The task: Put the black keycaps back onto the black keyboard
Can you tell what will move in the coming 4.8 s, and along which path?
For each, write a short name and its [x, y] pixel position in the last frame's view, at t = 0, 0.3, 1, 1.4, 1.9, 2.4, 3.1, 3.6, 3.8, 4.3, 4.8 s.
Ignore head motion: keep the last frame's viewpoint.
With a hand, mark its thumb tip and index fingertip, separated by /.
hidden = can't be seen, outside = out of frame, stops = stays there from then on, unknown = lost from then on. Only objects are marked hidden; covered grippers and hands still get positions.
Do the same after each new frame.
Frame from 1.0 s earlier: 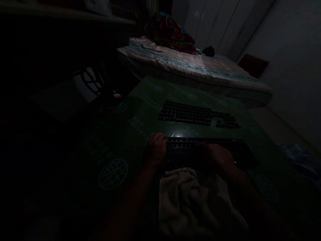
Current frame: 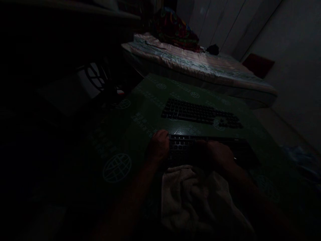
right hand: [203, 153]/[197, 146] [202, 151]/[197, 147] [206, 156]/[202, 155] [204, 154]/[200, 152] [201, 154]/[198, 154] [203, 158]/[200, 157] [204, 159]/[201, 159] [199, 156]/[196, 154] [201, 155]/[196, 152] [204, 155]/[194, 149] [199, 153]/[195, 150]

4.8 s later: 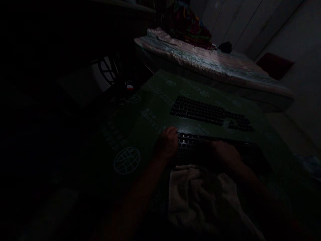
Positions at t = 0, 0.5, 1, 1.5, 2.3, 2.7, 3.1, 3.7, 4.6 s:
right hand: [208, 152]/[203, 149] [207, 152]/[203, 148] [204, 151]/[197, 144] [202, 151]/[199, 147] [204, 151]/[200, 148] [198, 150]/[193, 143] [198, 149]/[196, 148] [200, 152]/[197, 148] [193, 147]/[191, 146]

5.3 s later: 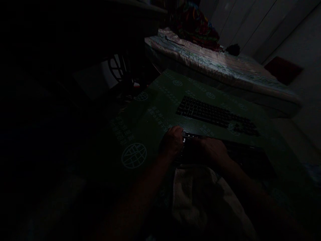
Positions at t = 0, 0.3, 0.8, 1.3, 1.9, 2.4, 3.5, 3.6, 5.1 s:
right hand: [198, 148]/[192, 143] [195, 148]/[188, 141] [194, 146]/[193, 146] [197, 147]/[196, 147] [194, 150]/[188, 144] [190, 147]/[184, 142] [208, 150]/[202, 146] [210, 152]/[204, 147] [203, 149]/[198, 150]

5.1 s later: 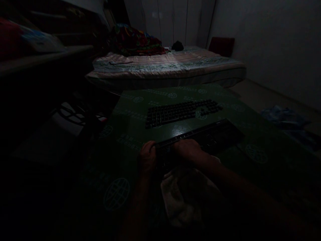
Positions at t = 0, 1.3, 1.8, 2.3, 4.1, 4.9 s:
black keyboard: [197, 144] [197, 144] [198, 144] [198, 144] [201, 141] [200, 138]
left hand: [154, 147]/[156, 143] [154, 147]/[157, 143] [153, 147]/[157, 143] [153, 147]/[157, 143] [157, 144]/[157, 141] [160, 138]/[160, 135]

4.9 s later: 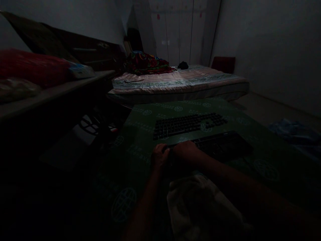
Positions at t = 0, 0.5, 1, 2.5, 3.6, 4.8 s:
small blue cleaning pad: hidden hidden hidden [190, 149] [178, 157] [181, 158]
right hand: [176, 154]/[178, 156] [190, 164]/[190, 164] [184, 158]/[185, 158] [192, 152]/[191, 152] [182, 158]/[182, 161] [184, 159]/[185, 161]

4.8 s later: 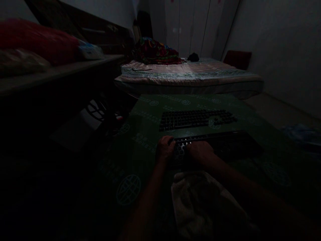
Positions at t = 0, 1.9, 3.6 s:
small blue cleaning pad: [187, 151] hidden [205, 180]

